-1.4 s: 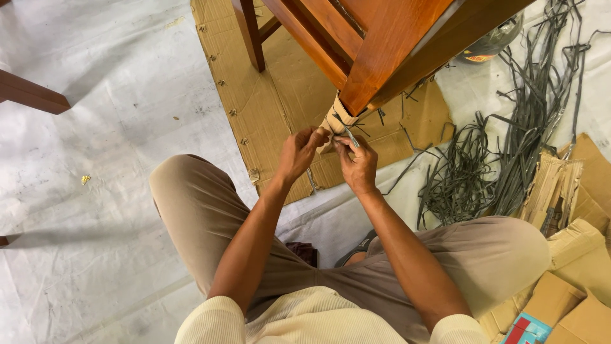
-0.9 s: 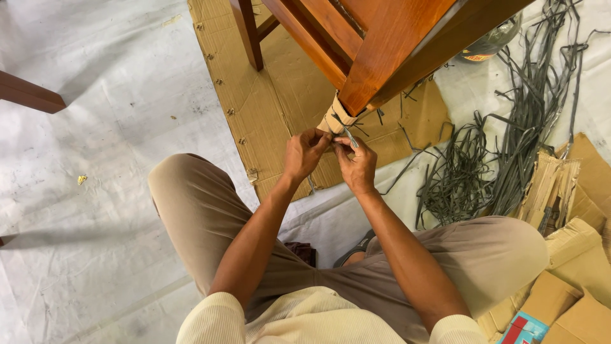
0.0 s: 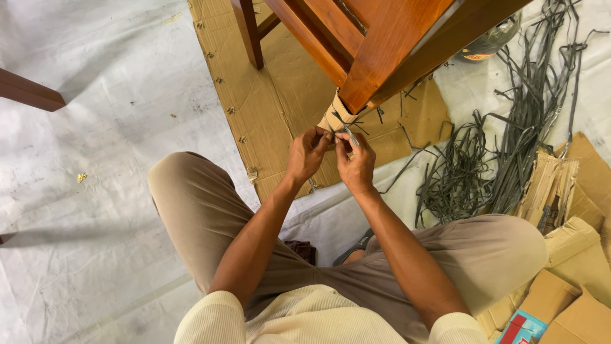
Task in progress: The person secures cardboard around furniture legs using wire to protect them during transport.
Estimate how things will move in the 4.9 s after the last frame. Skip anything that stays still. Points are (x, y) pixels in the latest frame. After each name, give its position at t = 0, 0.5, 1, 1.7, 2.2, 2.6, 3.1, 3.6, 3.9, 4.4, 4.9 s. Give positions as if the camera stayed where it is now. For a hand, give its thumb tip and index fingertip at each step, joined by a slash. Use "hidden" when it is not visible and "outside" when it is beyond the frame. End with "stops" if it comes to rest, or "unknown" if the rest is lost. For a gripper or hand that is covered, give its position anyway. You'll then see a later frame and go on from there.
long dark plastic tie: hidden hidden hidden hidden hidden hidden hidden hidden hidden (444, 193) (438, 170)
left hand: (329, 135)/(328, 137) (325, 134)/(325, 137) (325, 133)/(325, 130) (329, 139)/(328, 135) (328, 136)/(327, 132) (327, 135)/(326, 131) (324, 141)/(322, 138) (352, 185)/(349, 181) (350, 198)/(349, 191) (354, 197)/(352, 191) (358, 192)/(357, 188)
right hand: (337, 139)/(339, 134) (338, 143)/(334, 135) (336, 140)/(337, 135) (337, 141)/(338, 137) (345, 147)/(348, 141) (348, 151)/(352, 150) (350, 157)/(354, 153) (374, 174)/(377, 171) (388, 182)/(394, 178) (424, 197)/(430, 197) (434, 169)/(436, 170)

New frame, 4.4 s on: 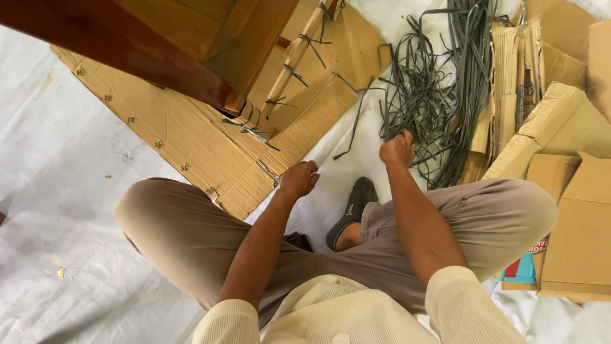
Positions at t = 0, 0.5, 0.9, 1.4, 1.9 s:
long dark plastic tie: (406, 132) (385, 115) (327, 131) (287, 149) (267, 124)
left hand: (317, 175)/(314, 170) (318, 170)/(316, 166) (313, 145)/(313, 142) (272, 148)/(277, 148) (223, 119)/(219, 113)
right hand: (388, 144)/(395, 141) (380, 116)/(384, 115) (330, 133)/(329, 132) (300, 148)/(306, 153) (285, 102)/(288, 107)

